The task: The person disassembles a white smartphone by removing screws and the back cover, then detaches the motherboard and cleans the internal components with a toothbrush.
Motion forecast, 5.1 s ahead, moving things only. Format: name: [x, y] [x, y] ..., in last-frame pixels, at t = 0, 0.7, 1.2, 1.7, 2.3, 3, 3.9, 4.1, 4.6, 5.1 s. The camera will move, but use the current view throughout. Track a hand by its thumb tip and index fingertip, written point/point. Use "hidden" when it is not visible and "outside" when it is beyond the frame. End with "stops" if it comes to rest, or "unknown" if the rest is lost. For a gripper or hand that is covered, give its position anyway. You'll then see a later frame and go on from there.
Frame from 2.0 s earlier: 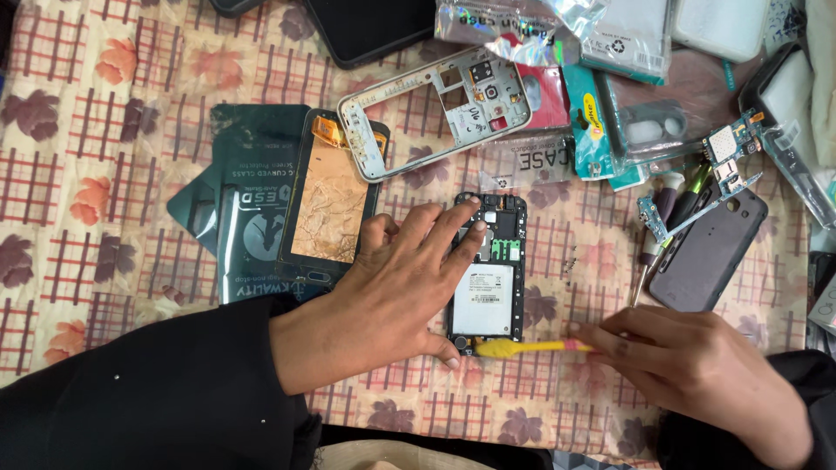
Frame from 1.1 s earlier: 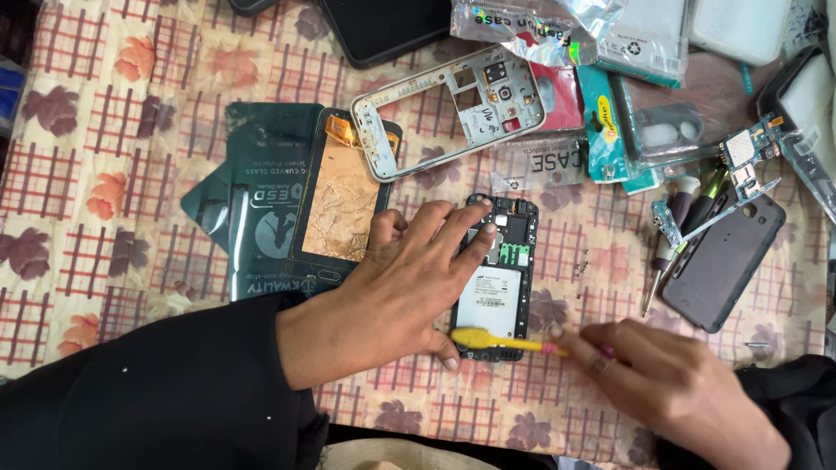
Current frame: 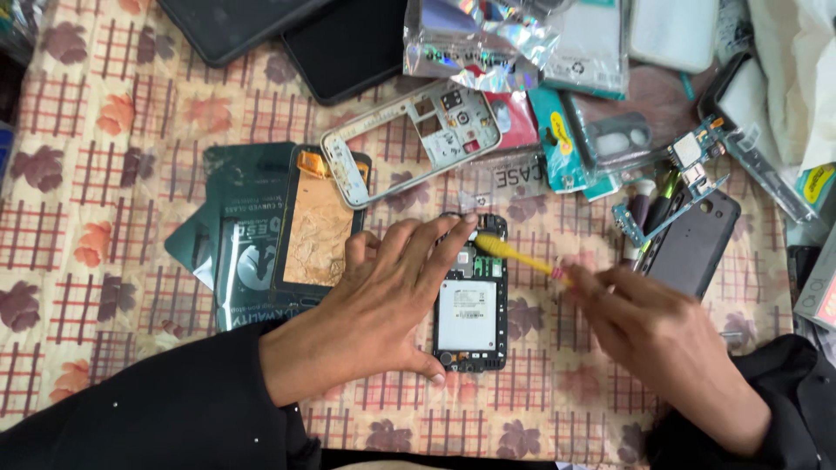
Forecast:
yellow and pink toothbrush: [555, 272] [567, 284] [568, 278] [552, 251] [537, 260] [567, 268] [570, 339] [557, 342] [715, 263] [745, 254]
left hand: [439, 395]/[469, 220] [437, 391]/[469, 222] [442, 396]/[471, 218] [441, 396]/[465, 216] [443, 395]/[460, 209] [439, 388]/[459, 214] [436, 392]/[459, 215] [437, 390]/[460, 215] [434, 399]/[461, 222] [448, 375]/[453, 216]
right hand: [581, 290]/[579, 268] [590, 302]/[590, 284] [577, 313]/[566, 295] [575, 302]/[559, 282] [558, 274]/[549, 249] [603, 283]/[598, 281] [609, 323]/[602, 318] [602, 333]/[584, 323] [749, 271]/[711, 250] [761, 239]/[743, 221]

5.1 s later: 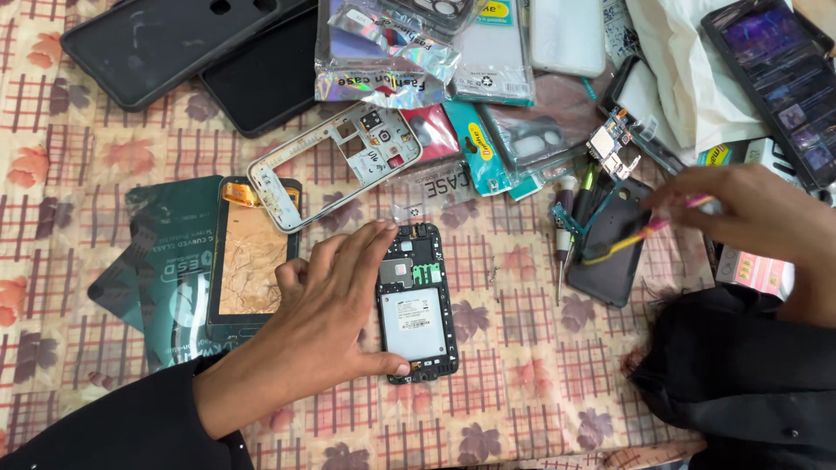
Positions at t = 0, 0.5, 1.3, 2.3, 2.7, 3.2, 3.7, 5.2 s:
blue motherboard: [606, 158] [597, 162] [432, 256] [409, 268] [409, 267] [405, 270] stops
left hand: [404, 381]/[388, 228] [407, 381]/[393, 230] [422, 375]/[387, 218] [386, 276]/[371, 216] [388, 276]/[371, 217] [387, 282]/[368, 224] [389, 285]/[369, 226] [393, 297]/[379, 235]
right hand: [668, 215]/[651, 201] [578, 240]/[574, 215] [457, 370]/[408, 332] [471, 373]/[428, 355] [468, 377]/[422, 356] [461, 377]/[423, 358] [460, 382]/[429, 362] [462, 382]/[424, 365]

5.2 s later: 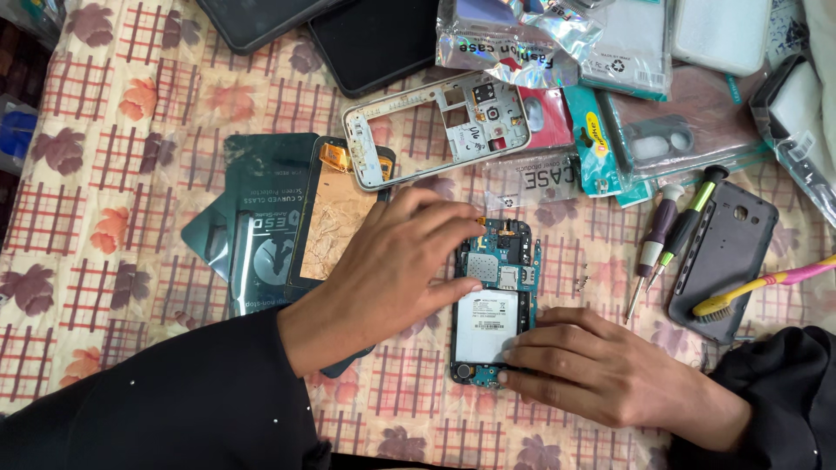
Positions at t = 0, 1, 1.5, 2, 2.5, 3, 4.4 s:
left hand: [478, 291]/[474, 224] [471, 287]/[472, 211] [465, 291]/[464, 225] [475, 294]/[467, 234] [472, 293]/[464, 231] [487, 308]/[493, 252] [479, 389]/[478, 370]
right hand: [539, 393]/[503, 369] [541, 403]/[507, 374] [544, 401]/[508, 372] [524, 402]/[510, 362] [537, 400]/[506, 380] [541, 408]/[525, 385] [531, 400]/[507, 380]

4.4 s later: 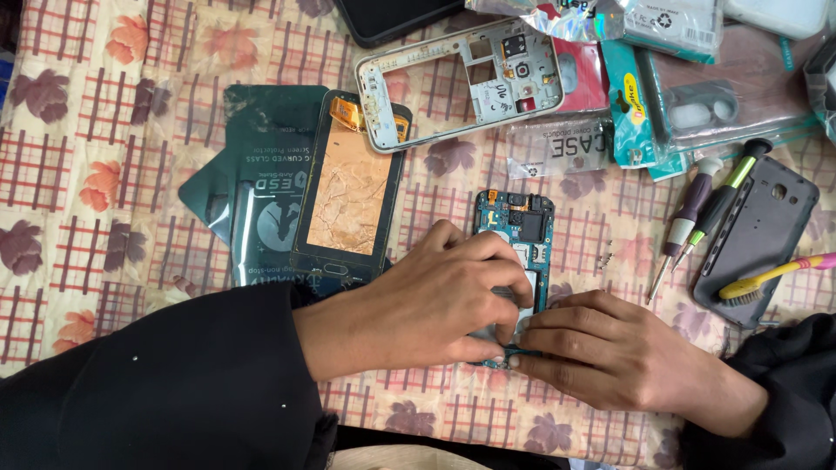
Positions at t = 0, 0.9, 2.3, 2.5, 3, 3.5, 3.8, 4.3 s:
white phone midframe: [458, 85] [458, 85] [458, 85] [458, 85] [458, 85] [436, 77] [429, 61] [433, 70]
left hand: [489, 363]/[489, 344] [493, 362]/[486, 350] [466, 228]/[480, 211] [473, 226]/[492, 199] [460, 182]/[450, 132] [398, 143]/[412, 120] [431, 148]/[429, 101] [427, 138]/[414, 92]
right hand: [543, 376]/[520, 356] [542, 374]/[518, 355] [555, 300]/[546, 264] [555, 299]/[546, 263] [555, 294]/[550, 264] [656, 245]/[653, 243] [812, 210]/outside [747, 214]/[787, 166]

